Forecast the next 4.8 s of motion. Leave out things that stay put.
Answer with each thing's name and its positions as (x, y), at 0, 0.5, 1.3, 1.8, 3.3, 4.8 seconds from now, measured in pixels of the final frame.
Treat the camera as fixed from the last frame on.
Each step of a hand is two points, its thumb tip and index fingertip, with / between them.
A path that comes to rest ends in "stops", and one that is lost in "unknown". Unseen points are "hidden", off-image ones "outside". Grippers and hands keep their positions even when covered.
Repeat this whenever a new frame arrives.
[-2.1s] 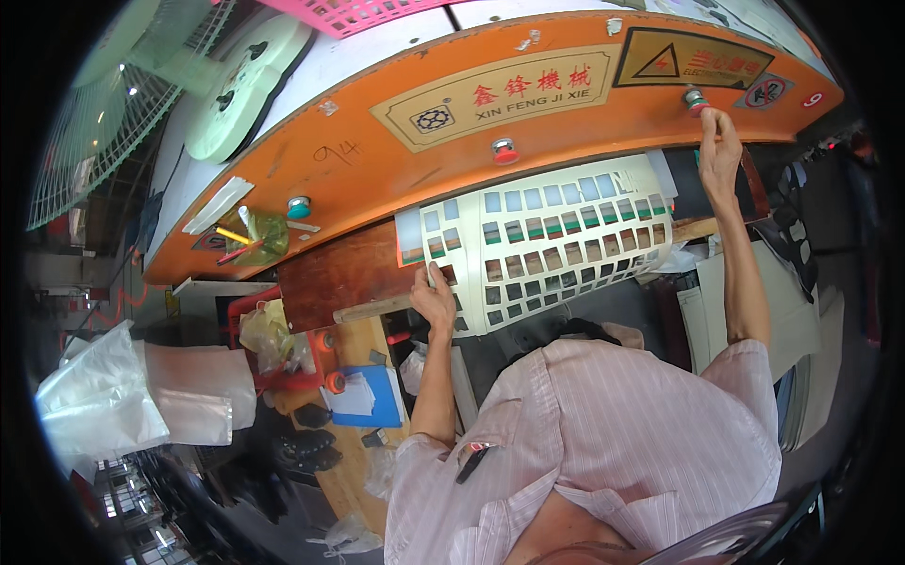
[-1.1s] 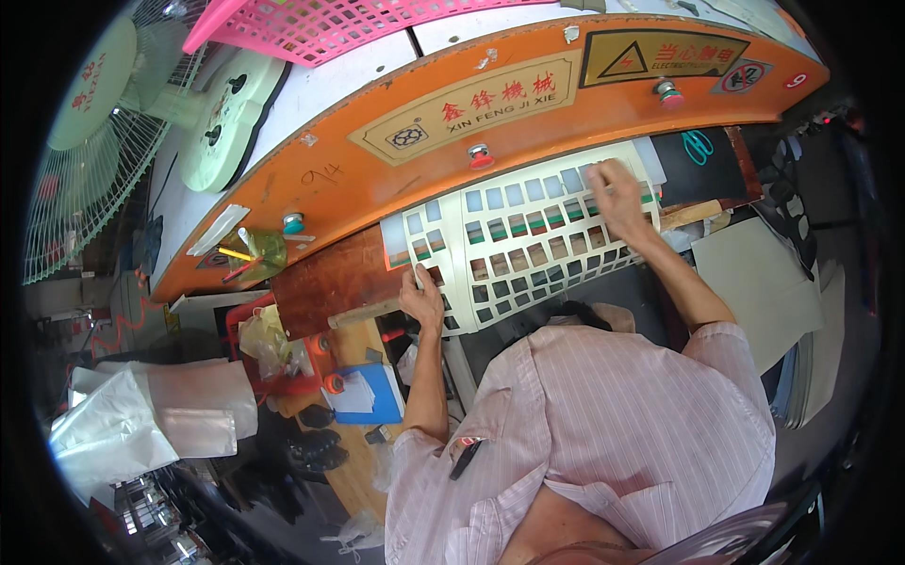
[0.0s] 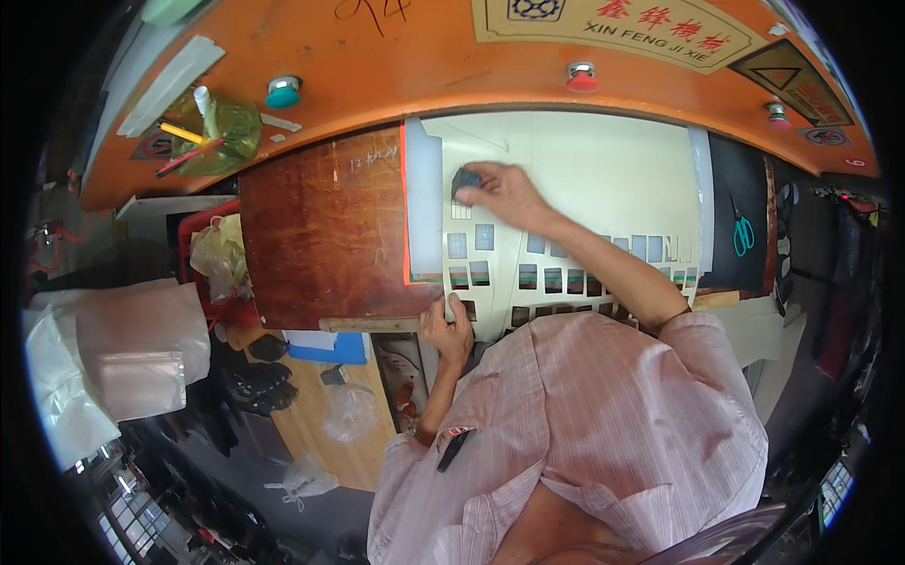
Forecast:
small dark cutting die block: (465, 184) (495, 189) (484, 175) stops
cream sheet with rectangular cutouts: (566, 226) (563, 239) (576, 228) (587, 256) (568, 234) (566, 233)
wooden sliding table with cutting pad: (530, 212) (530, 212) (550, 217) (578, 246) (559, 226) (559, 217)
left hand: (451, 296)/(450, 297) (455, 304)/(451, 305) (446, 271)/(441, 272) (439, 248)/(436, 248) (439, 269)/(437, 272) (437, 286)/(435, 286)
right hand: (461, 197)/(467, 177) (492, 208)/(496, 178) (661, 177)/(662, 170) (799, 303)/(792, 293) (701, 245)/(711, 237) (652, 204)/(659, 188)

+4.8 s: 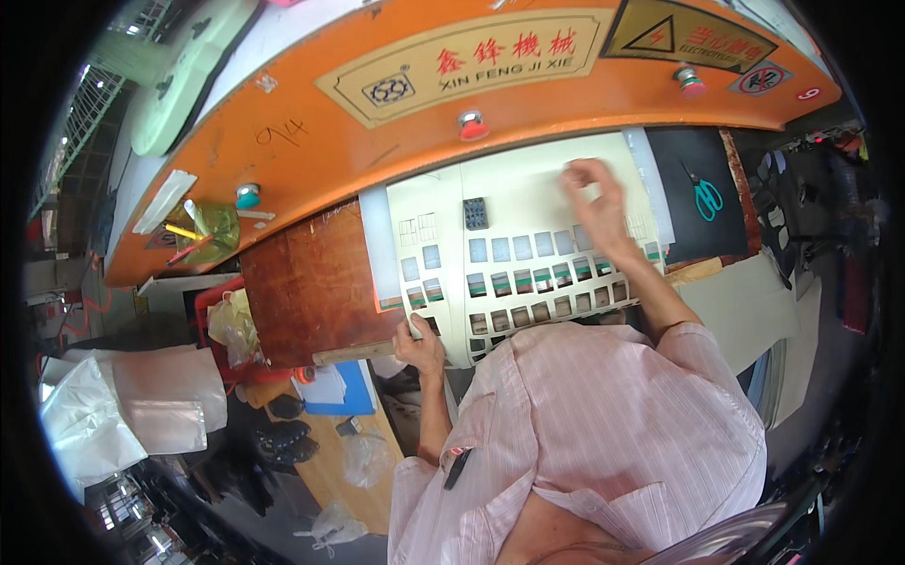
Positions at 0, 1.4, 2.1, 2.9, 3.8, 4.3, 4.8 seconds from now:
small dark cutting die block: (475, 213) (475, 213) (478, 217) (504, 203) (504, 182) (504, 171) (505, 204)
cream sheet with rectangular cutouts: (520, 243) (543, 247) (524, 237) (521, 236) (554, 263) (547, 256) (528, 238)
wooden sliding table with cutting pad: (506, 229) (550, 232) (510, 206) (510, 206) (537, 224) (526, 213) (510, 221)
left hand: (415, 315)/(414, 317) (397, 297)/(404, 306) (414, 323)/(402, 322) (413, 312)/(401, 309) (395, 269)/(387, 262) (398, 268)/(389, 263) (408, 304)/(400, 301)
right hand: (566, 182)/(570, 166) (677, 213)/(678, 216) (466, 239)/(461, 209) (505, 226)/(505, 187) (713, 248)/(718, 241) (696, 251)/(688, 263) (510, 233)/(518, 183)

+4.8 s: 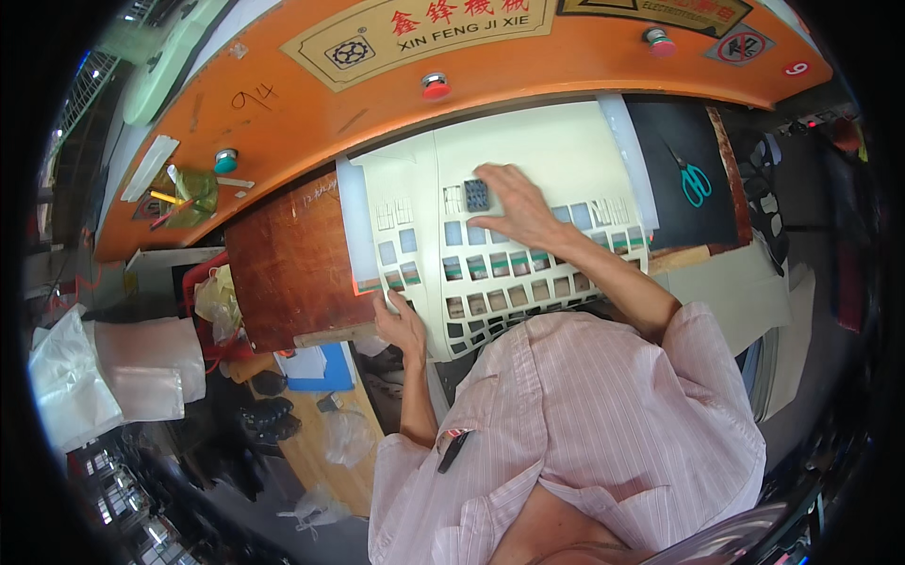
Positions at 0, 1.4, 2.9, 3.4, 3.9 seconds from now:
small dark cutting die block: (477, 195) (508, 180) (499, 183) stops
cream sheet with rectangular cutouts: (502, 226) (502, 217) (496, 226) (499, 228) (477, 226)
left hand: (392, 291)/(385, 289) (510, 215)/(508, 215) (525, 261)/(521, 257) (498, 272)/(497, 272) (478, 261)/(474, 274)
right hand: (481, 221)/(487, 175) (513, 180)/(506, 166) (602, 143)/(597, 127) (751, 146)/(747, 142) (787, 136)/(782, 134)

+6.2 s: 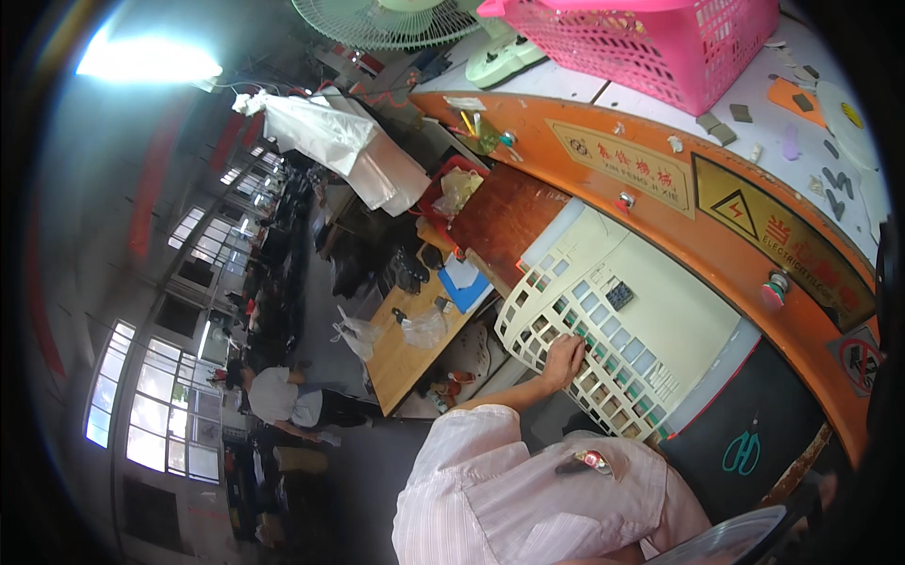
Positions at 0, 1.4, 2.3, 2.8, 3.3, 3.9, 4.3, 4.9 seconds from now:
wooden sliding table with cutting pad: (625, 311) (625, 311) (631, 304) (630, 302) (630, 302) (630, 302) (649, 305) (624, 312)
left hand: (581, 345)/(582, 342) (589, 356)/(592, 351) (617, 334)/(616, 331) (616, 327)/(609, 330) (624, 331)/(618, 333) (615, 322)/(614, 323) (627, 311)/(629, 312) (595, 349)/(595, 349)
right hand: (806, 464)/(813, 455) (624, 317)/(641, 290) (753, 415)/(761, 407) (743, 397)/(747, 392) unknown

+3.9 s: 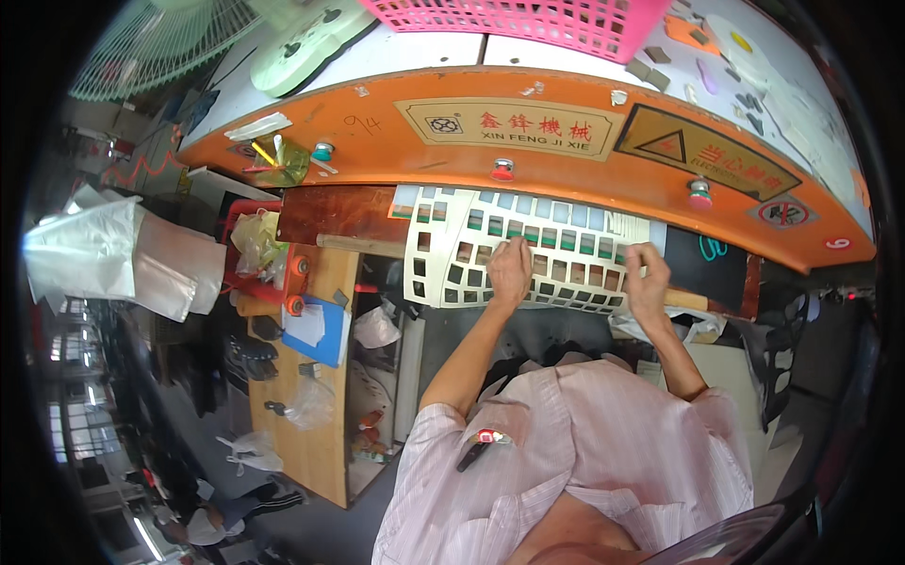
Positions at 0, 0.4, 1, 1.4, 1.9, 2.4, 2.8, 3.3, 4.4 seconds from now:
small dark cutting die block: hidden hidden (530, 213) (548, 208) (541, 234) (554, 214) hidden hidden (571, 218)
cream sheet with rectangular cutouts: (523, 243) (540, 236) (525, 252) (520, 260) (520, 261) (530, 250) (536, 269) (539, 269) (515, 259)
wooden sliding table with cutting pad: (520, 233) (538, 219) (524, 235) (524, 235) (524, 235) (530, 238) (540, 252) (529, 242) (529, 242)
left hand: (526, 246)/(525, 248) (533, 229)/(533, 230) (518, 283)/(517, 283) (514, 305)/(514, 303) (513, 306)/(514, 302) (516, 278)/(516, 276) (521, 267)/(520, 267) (520, 260)/(518, 261) (510, 310)/(510, 310)
right hand: (634, 254)/(632, 259) (574, 257)/(580, 252) (523, 230)/(536, 202) (548, 213)/(546, 211) (534, 258)/(539, 226) (635, 208)/(640, 204) (676, 286)/(679, 286) (651, 306)/(648, 309) (565, 229)/(572, 216)

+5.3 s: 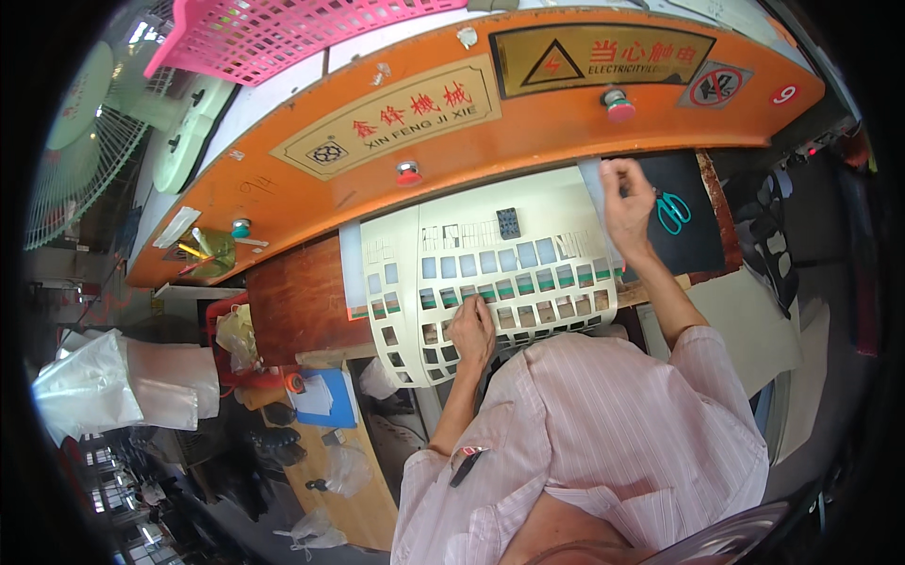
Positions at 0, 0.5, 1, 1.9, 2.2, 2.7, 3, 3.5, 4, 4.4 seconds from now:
small dark cutting die block: (508, 223) hidden hidden (517, 223) (536, 236) (530, 222) (536, 214) (536, 214) (536, 214) (530, 219)
cream sheet with rectangular cutouts: (488, 264) (500, 279) (501, 283) (477, 278) (477, 276) (483, 269) (491, 269) (497, 285) (491, 280) (482, 270)
wooden sliding table with cutting pad: (484, 247) (499, 253) (498, 259) (475, 252) (475, 252) (475, 252) (488, 253) (491, 259) (489, 263) (482, 252)
left hand: (480, 300)/(479, 298) (479, 286)/(480, 287) (476, 277)/(476, 279) (488, 328)/(490, 327) (487, 329)/(489, 329) (480, 308)/(481, 307) (479, 293)/(479, 295) (475, 279)/(475, 280) (476, 279)/(477, 282) (481, 304)/(482, 307)
right hand: (601, 168)/(601, 172) (676, 259)/(673, 262) (646, 271)/(644, 278) (514, 229)/(513, 215) (532, 253)/(527, 218) (526, 239)/(526, 202) (602, 178)/(607, 175) (630, 259)/(637, 253) (619, 267)/(618, 270) (536, 243)/(539, 204)

